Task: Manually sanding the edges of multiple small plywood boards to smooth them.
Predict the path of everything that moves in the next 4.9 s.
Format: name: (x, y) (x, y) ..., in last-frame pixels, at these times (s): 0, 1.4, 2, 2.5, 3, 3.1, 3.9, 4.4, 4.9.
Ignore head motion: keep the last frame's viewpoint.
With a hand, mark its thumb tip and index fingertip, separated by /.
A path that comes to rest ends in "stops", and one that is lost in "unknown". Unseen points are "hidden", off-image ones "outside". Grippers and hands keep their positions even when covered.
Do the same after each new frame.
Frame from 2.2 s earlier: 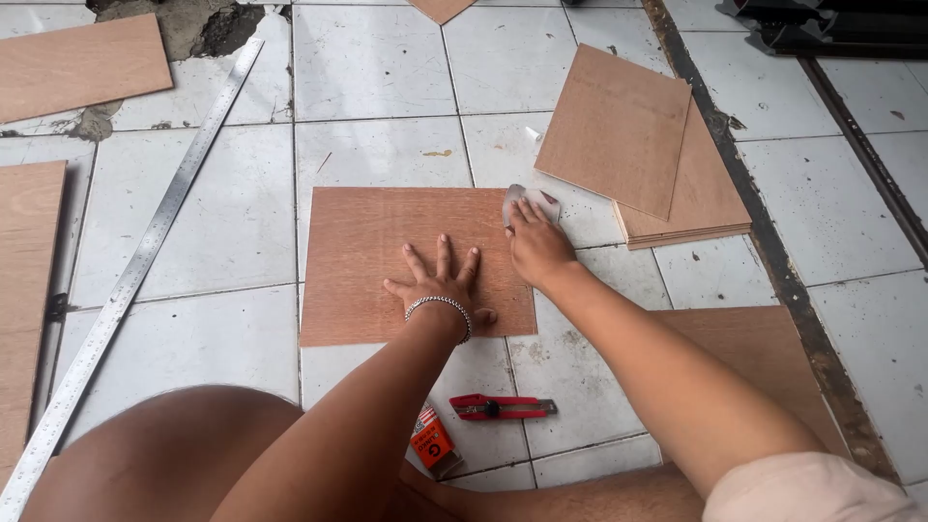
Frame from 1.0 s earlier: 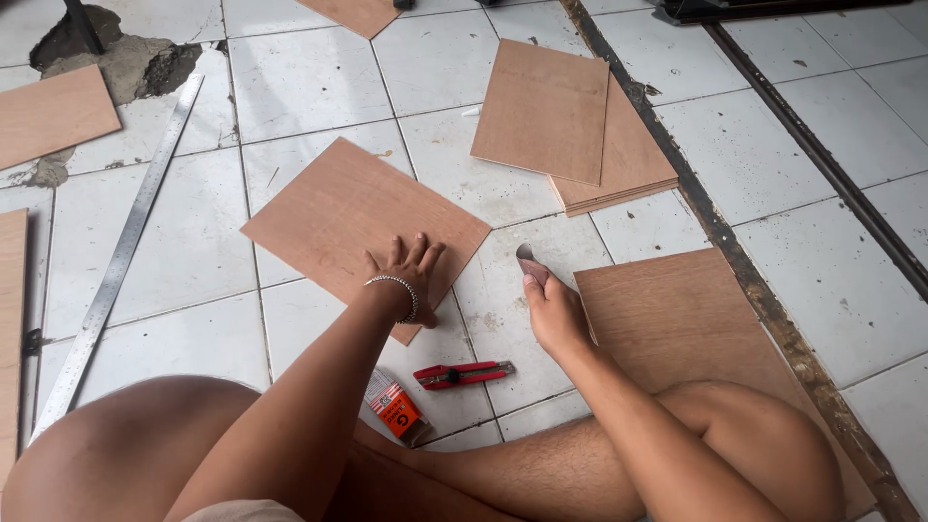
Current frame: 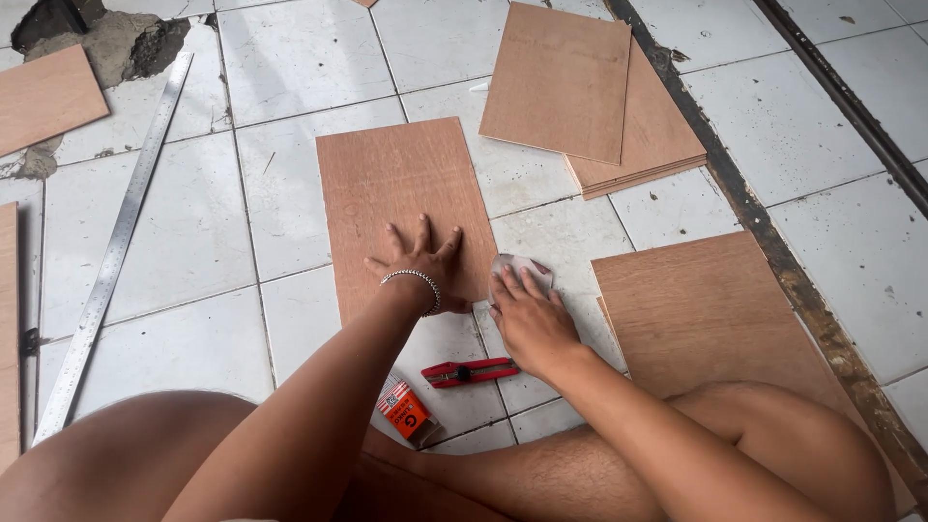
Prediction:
folded piece of sandpaper: (521, 276) (514, 281) (524, 297) (509, 268) (508, 251) (502, 230) (488, 198) (506, 259) (496, 226)
left hand: (472, 306)/(456, 231) (466, 297)/(452, 237) (466, 293)/(450, 235) (464, 296)/(450, 237) (467, 297)/(451, 236) (465, 297)/(452, 236) (461, 303)/(438, 227) (455, 300)/(438, 222) (449, 303)/(438, 221)
right hand: (494, 310)/(493, 282) (488, 311)/(489, 285) (507, 329)/(501, 302) (487, 294)/(486, 270) (485, 280)/(486, 255) (478, 254)/(479, 232) (464, 223)/(466, 203) (488, 291)/(485, 267) (476, 258)/(476, 233)

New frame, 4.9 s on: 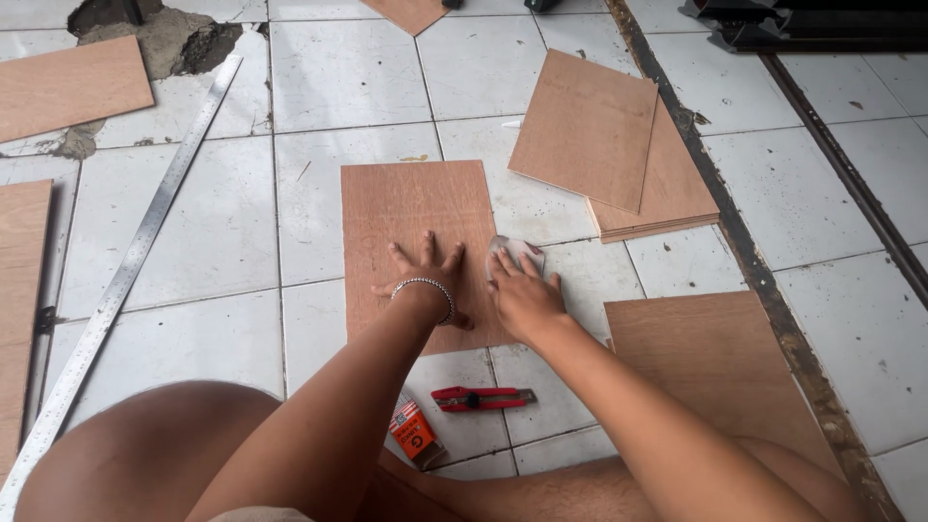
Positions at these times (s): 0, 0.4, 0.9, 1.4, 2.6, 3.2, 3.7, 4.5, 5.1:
folded piece of sandpaper: (515, 257) (509, 271) (513, 258) (500, 207) (491, 169) (508, 240) (506, 234) (493, 185) (471, 162)
left hand: (460, 330)/(456, 245) (466, 334)/(460, 247) (467, 330)/(464, 242) (463, 323)/(463, 238) (467, 320)/(463, 234) (466, 322)/(463, 236) (465, 321)/(461, 234) (455, 315)/(460, 231) (447, 290)/(461, 227)
right hand: (491, 287)/(493, 261) (490, 302)/(489, 276) (492, 289)/(489, 264) (478, 232)/(478, 211) (470, 193)/(469, 174) (490, 268)/(484, 244) (488, 266)/(483, 242) (472, 211)/(471, 190) (453, 191)/(455, 168)

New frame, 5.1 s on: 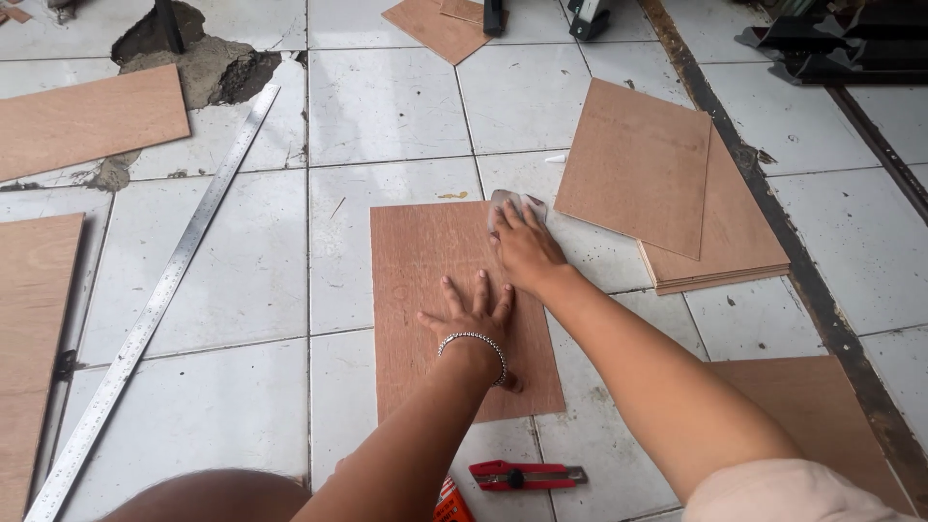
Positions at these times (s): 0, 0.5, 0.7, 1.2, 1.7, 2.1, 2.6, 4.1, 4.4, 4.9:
small rectangular plywood board: (458, 307) (458, 309) (456, 306) (466, 317) (436, 303) (390, 284) (437, 303) (445, 318) (420, 300) (421, 325)
folded piece of sandpaper: (516, 209) (519, 240) (506, 192) (570, 408) (633, 383) (614, 368) (594, 374) (601, 340) (593, 342) (582, 378)
left hand: (492, 363)/(508, 288) (488, 362)/(504, 298) (481, 362)/(504, 287) (519, 402)/(511, 299) (500, 395)/(508, 323) (483, 359)/(473, 297) (444, 398)/(448, 314) (502, 390)/(488, 323) (438, 376)/(433, 310) (511, 390)/(504, 322)
right hand: (496, 240)/(498, 213) (497, 270)/(507, 242) (482, 213)/(490, 191) (577, 430)/(563, 409) (650, 373)/(646, 377) (614, 363)/(609, 369) (596, 374)/(591, 380) (597, 370)/(592, 340) (587, 375)/(583, 341) (555, 412)/(556, 377)

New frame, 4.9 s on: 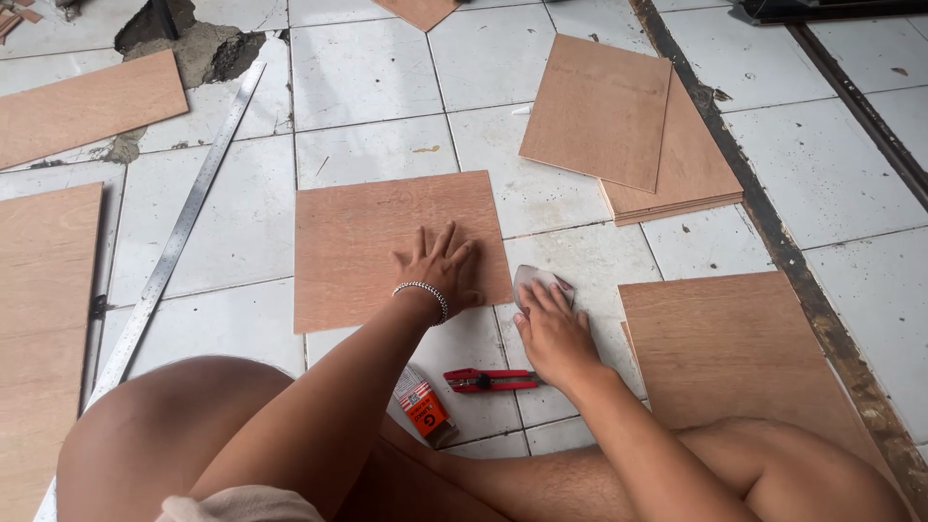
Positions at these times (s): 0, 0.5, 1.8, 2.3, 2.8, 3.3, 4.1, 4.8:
folded piece of sandpaper: (541, 287) (531, 293) (516, 216) (510, 209) (515, 240) (512, 221) (509, 198) (494, 154)
left hand: (480, 300)/(473, 245) (482, 298)/(474, 238) (485, 294)/(469, 229) (485, 293)/(467, 224) (483, 292)/(466, 220) stops
right hand: (518, 315)/(521, 291) (506, 328)/(507, 302) (488, 244)/(496, 218) (487, 238)/(491, 212) (495, 272)/(494, 242) (491, 254)/(494, 226) (488, 226)/(491, 203) (476, 173)/(479, 156)

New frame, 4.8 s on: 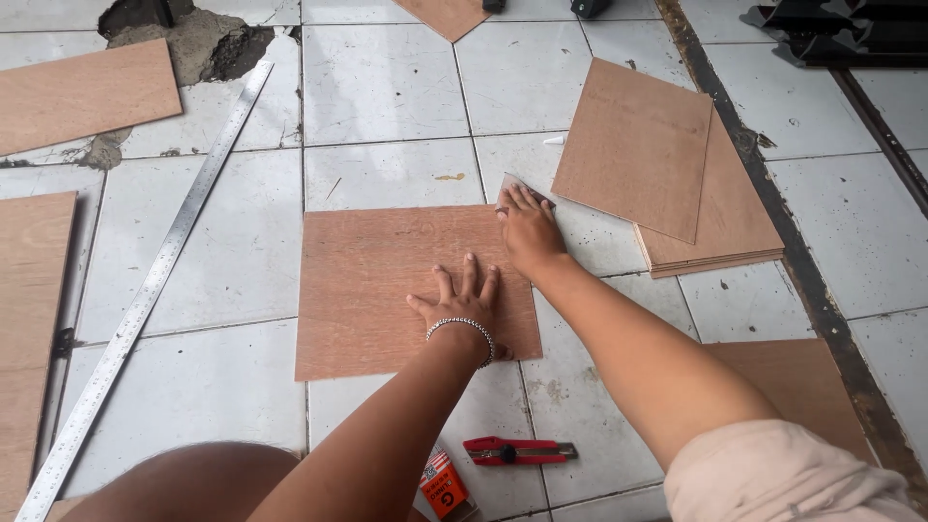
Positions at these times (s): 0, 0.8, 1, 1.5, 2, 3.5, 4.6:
small rectangular plywood board: (415, 290) (396, 293) (376, 287) (457, 286) (455, 280) (440, 258) (434, 256)
folded piece of sandpaper: (522, 194) (625, 349) (611, 342) (581, 354) (551, 272) (512, 192) (514, 208)
left hand: (507, 352)/(491, 270) (494, 382)/(495, 294) (493, 343)/(461, 293) (512, 363)/(498, 299) (504, 368)/(480, 278) (471, 337)/(485, 252) (462, 323)/(482, 248)
right hand: (501, 215)/(504, 194) (615, 366)/(610, 330) (600, 359)/(596, 326) (559, 379)/(558, 346) (522, 303)/(525, 273) (490, 216)/(493, 193) (499, 230)/(497, 213)

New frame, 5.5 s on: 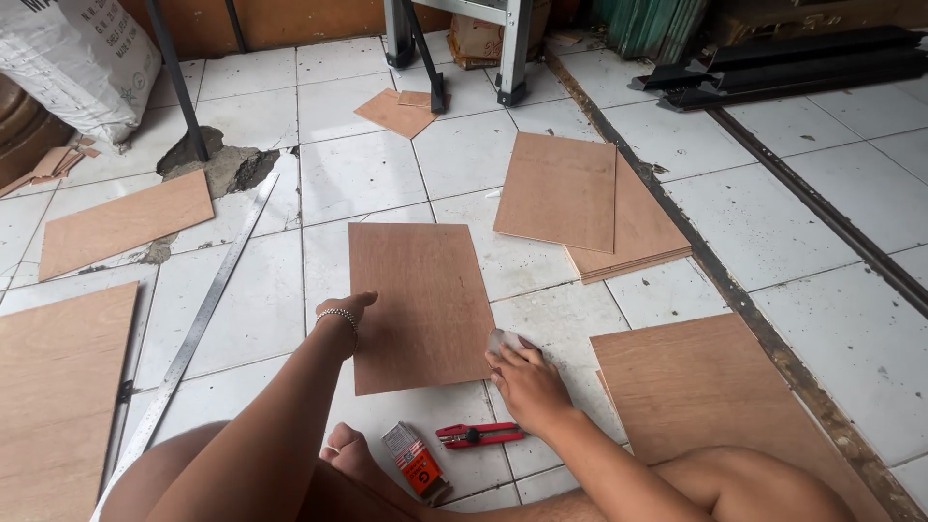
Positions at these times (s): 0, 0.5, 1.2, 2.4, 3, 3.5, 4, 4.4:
small rectangular plywood board: (422, 304) (394, 293) (426, 319) stops
folded piece of sandpaper: (508, 345) (574, 316) (541, 313) (538, 324) (545, 273) (544, 302) (547, 264) (557, 271)
left hand: (370, 295)/(344, 317) (365, 253)/(387, 240) (435, 308)/(428, 285) (435, 303)/(430, 284) stops
right hand: (494, 376)/(491, 357) (568, 326)/(566, 312) (528, 317)/(532, 301) (527, 334)/(534, 312) (523, 308)/(537, 268) (535, 310)/(540, 288) (558, 277)/(544, 249) (547, 295)/(560, 258)

